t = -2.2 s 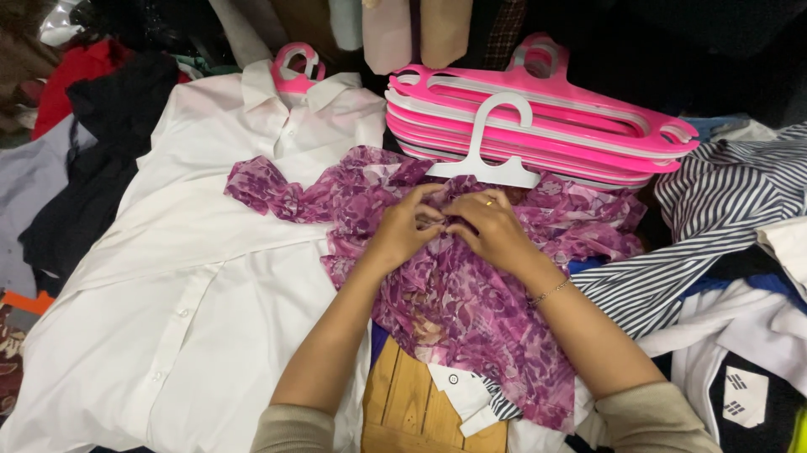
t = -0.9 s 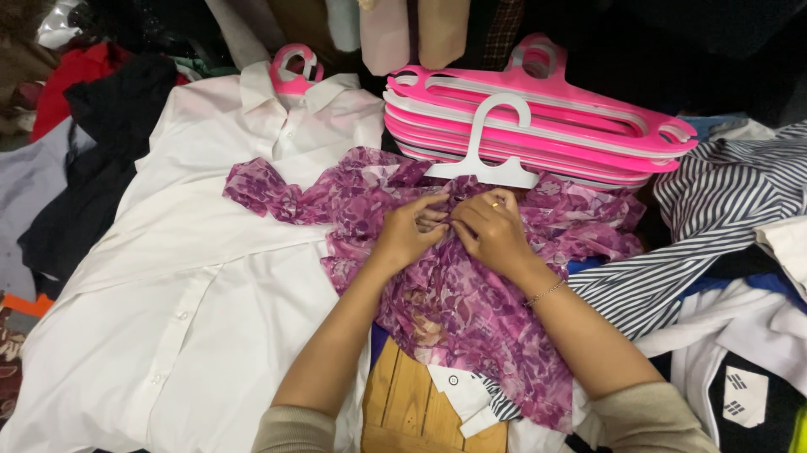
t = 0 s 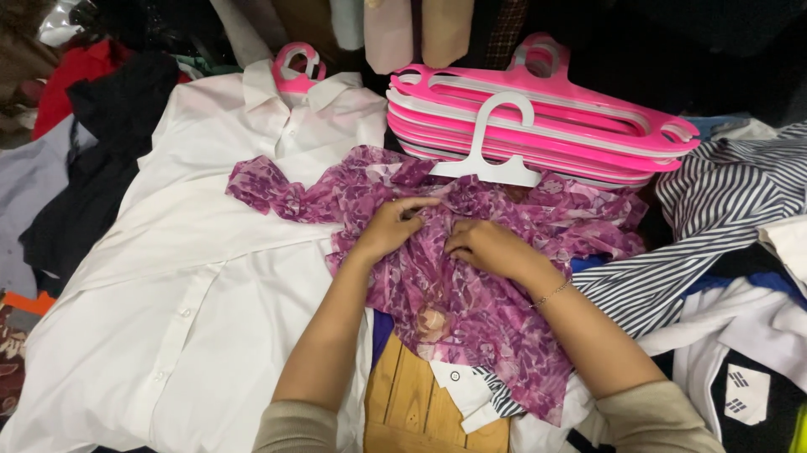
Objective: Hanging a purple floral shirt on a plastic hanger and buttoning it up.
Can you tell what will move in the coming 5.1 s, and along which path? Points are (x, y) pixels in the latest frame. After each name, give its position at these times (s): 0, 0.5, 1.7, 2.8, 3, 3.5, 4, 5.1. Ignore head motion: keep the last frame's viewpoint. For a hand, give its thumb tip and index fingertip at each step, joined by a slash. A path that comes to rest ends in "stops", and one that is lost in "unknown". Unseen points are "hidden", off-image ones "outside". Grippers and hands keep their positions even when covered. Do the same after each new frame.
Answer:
purple floral shirt: (460, 268) (461, 269) (459, 265) (459, 265) (459, 266) (460, 265) (457, 260) (364, 250)
white plastic hanger: (482, 162) (482, 162) (482, 162) (482, 162) (482, 162) (482, 162) (480, 164) (361, 131)
left hand: (423, 223)/(440, 202) (426, 214)/(429, 187) (439, 226)/(449, 192) (447, 231)/(447, 177) (448, 230)/(439, 167) (445, 227)/(451, 214) (358, 182)/(350, 195) (179, 169)/(202, 166)
right hand: (456, 258)/(451, 256) (456, 264)/(450, 264) (449, 225)/(450, 223) (459, 223)/(460, 218) (461, 221)/(460, 218) (461, 222)/(468, 209) (562, 194)/(573, 181) (447, 172)/(440, 151)

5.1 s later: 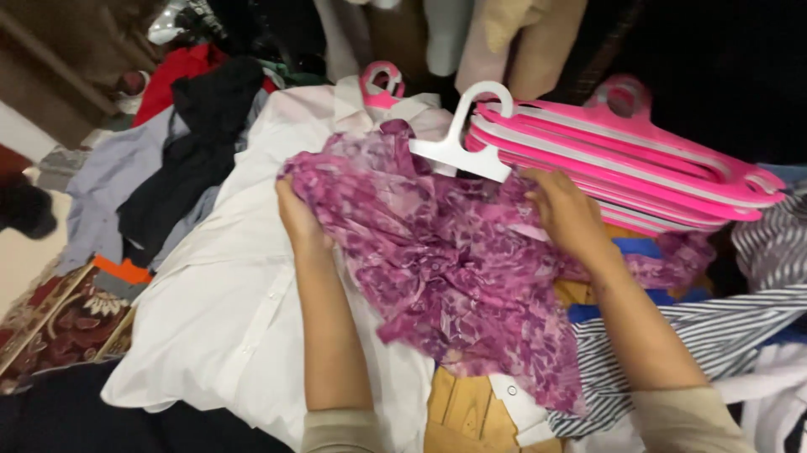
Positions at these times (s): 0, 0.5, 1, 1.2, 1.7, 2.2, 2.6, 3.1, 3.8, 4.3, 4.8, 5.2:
purple floral shirt: (441, 258) (334, 214) (350, 228) (336, 206) (349, 218) (362, 224) (346, 222) (346, 226) (345, 226) (349, 228) (305, 231) (293, 241)
white plastic hanger: (456, 151) (341, 65) (352, 90) (339, 33) (344, 78) (353, 87) stops
left hand: (291, 169)/(306, 167) (158, 175)/(138, 173) (211, 202)/(205, 193) (213, 214)/(205, 200) (244, 204)/(251, 203) (278, 198)/(276, 200) (194, 204)/(149, 176) (258, 202)/(255, 227) (271, 217)/(271, 242) (254, 231)/(254, 228) (155, 251)/(174, 245) (170, 327)/(168, 273)
right hand: (529, 195)/(523, 175) (416, 112)/(408, 92) (409, 119)/(405, 110) (407, 79)/(399, 62) (410, 104)/(401, 92) (417, 131)/(400, 104) (419, 131)/(400, 105) (388, 120)/(403, 101) (418, 220)/(410, 206) (407, 241)/(419, 239) (371, 291)/(376, 262) (369, 358)/(353, 296)

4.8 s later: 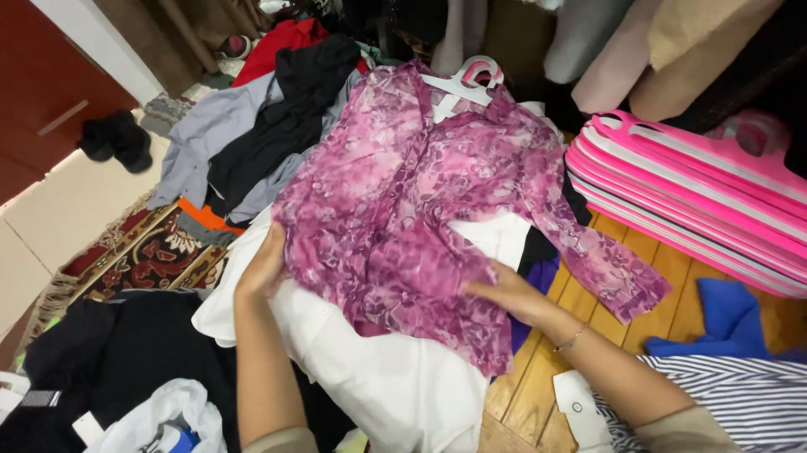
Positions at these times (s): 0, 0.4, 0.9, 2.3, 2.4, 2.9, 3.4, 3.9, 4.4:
purple floral shirt: (410, 214) (398, 222) (379, 242) (375, 236) (379, 235) (385, 234) (377, 232) stops
left hand: (286, 207)/(290, 204) (278, 278)/(282, 228) (233, 284)/(223, 250) (504, 229)/(503, 205) (501, 228)/(502, 204) (471, 194)/(477, 191) (416, 210)/(406, 225) (403, 177)/(384, 165) (342, 174)/(351, 184)
right hand: (459, 284)/(462, 257) (450, 347)/(441, 285) (434, 364)/(419, 323) (619, 257)/(622, 251) (627, 251)/(623, 244) (526, 210)/(527, 181) (509, 188)/(501, 175) (489, 184)/(516, 155) (488, 188)/(509, 164)

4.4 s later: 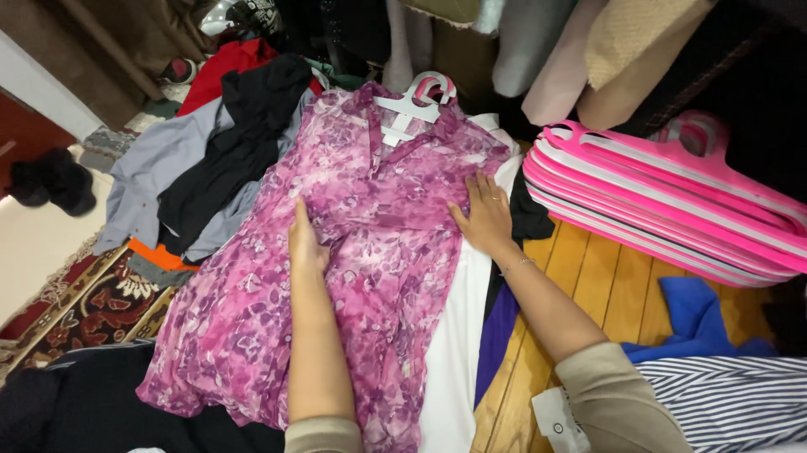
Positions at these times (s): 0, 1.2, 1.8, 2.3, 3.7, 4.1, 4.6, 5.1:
purple floral shirt: (338, 264) (339, 241) stops
black and white pinstriped shirt: (738, 400) (738, 400) (738, 400) (738, 400) outside outside outside outside
left hand: (296, 204)/(309, 212) (478, 223)/(490, 207) outside outside outside outside outside outside
right hand: (448, 205)/(466, 179) (497, 228)/(499, 201) outside outside outside outside outside outside

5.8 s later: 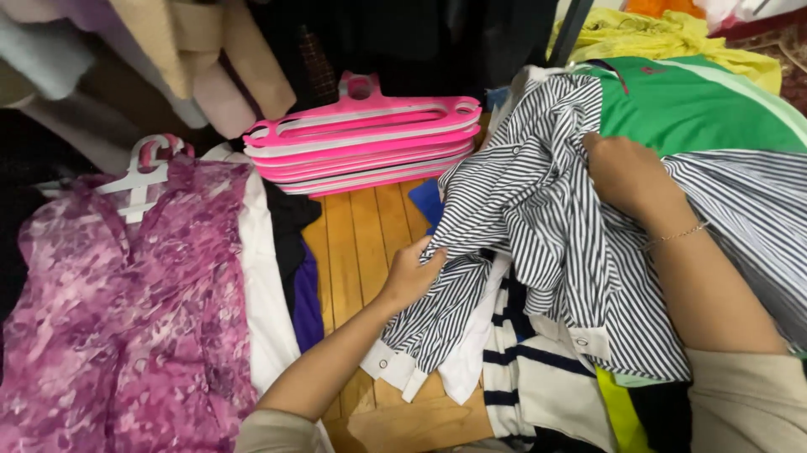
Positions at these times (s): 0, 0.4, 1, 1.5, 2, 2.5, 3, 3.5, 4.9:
black and white pinstriped shirt: (555, 220) (476, 247) (409, 261) (401, 294) (383, 281) (385, 276) (385, 278) (376, 268) (351, 245)
left hand: (443, 248)/(449, 244) (371, 253)/(380, 250) (274, 238)/(283, 229) (255, 235)/(254, 225) (215, 252)/(223, 247) (217, 250)/(227, 245) (218, 250)/(250, 246) (253, 275)/(240, 246) (241, 259)/(236, 288)
right hand: (605, 161)/(595, 158) (507, 186)/(510, 174) (396, 198)/(408, 196) (359, 257)/(370, 253) (383, 190)/(390, 187) (432, 153)/(435, 148) (408, 174)/(411, 177) (383, 213)/(377, 212) (392, 175)/(414, 171)

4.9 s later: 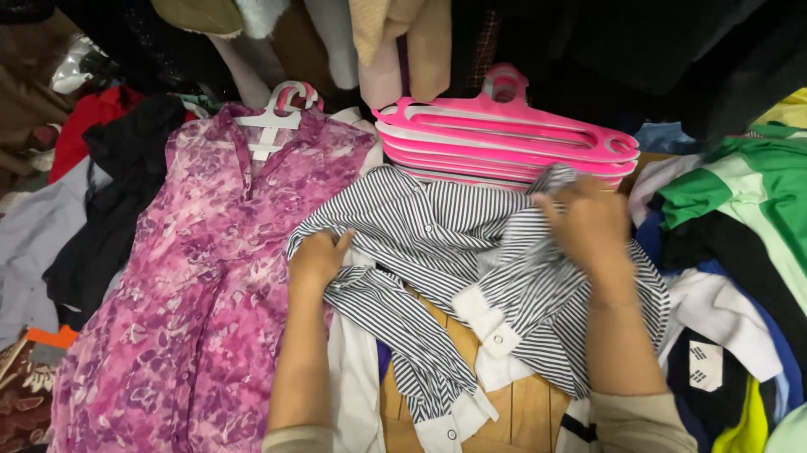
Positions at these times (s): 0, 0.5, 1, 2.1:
black and white pinstriped shirt: (473, 258) (477, 259) (477, 262) (448, 190)
left hand: (353, 230)/(338, 255) (348, 232)/(342, 234) (339, 213)/(341, 224) (234, 143)/(185, 124)
right hand: (535, 198)/(559, 199) (593, 213)/(591, 210) (529, 234)/(537, 221) (689, 121)/(694, 79)

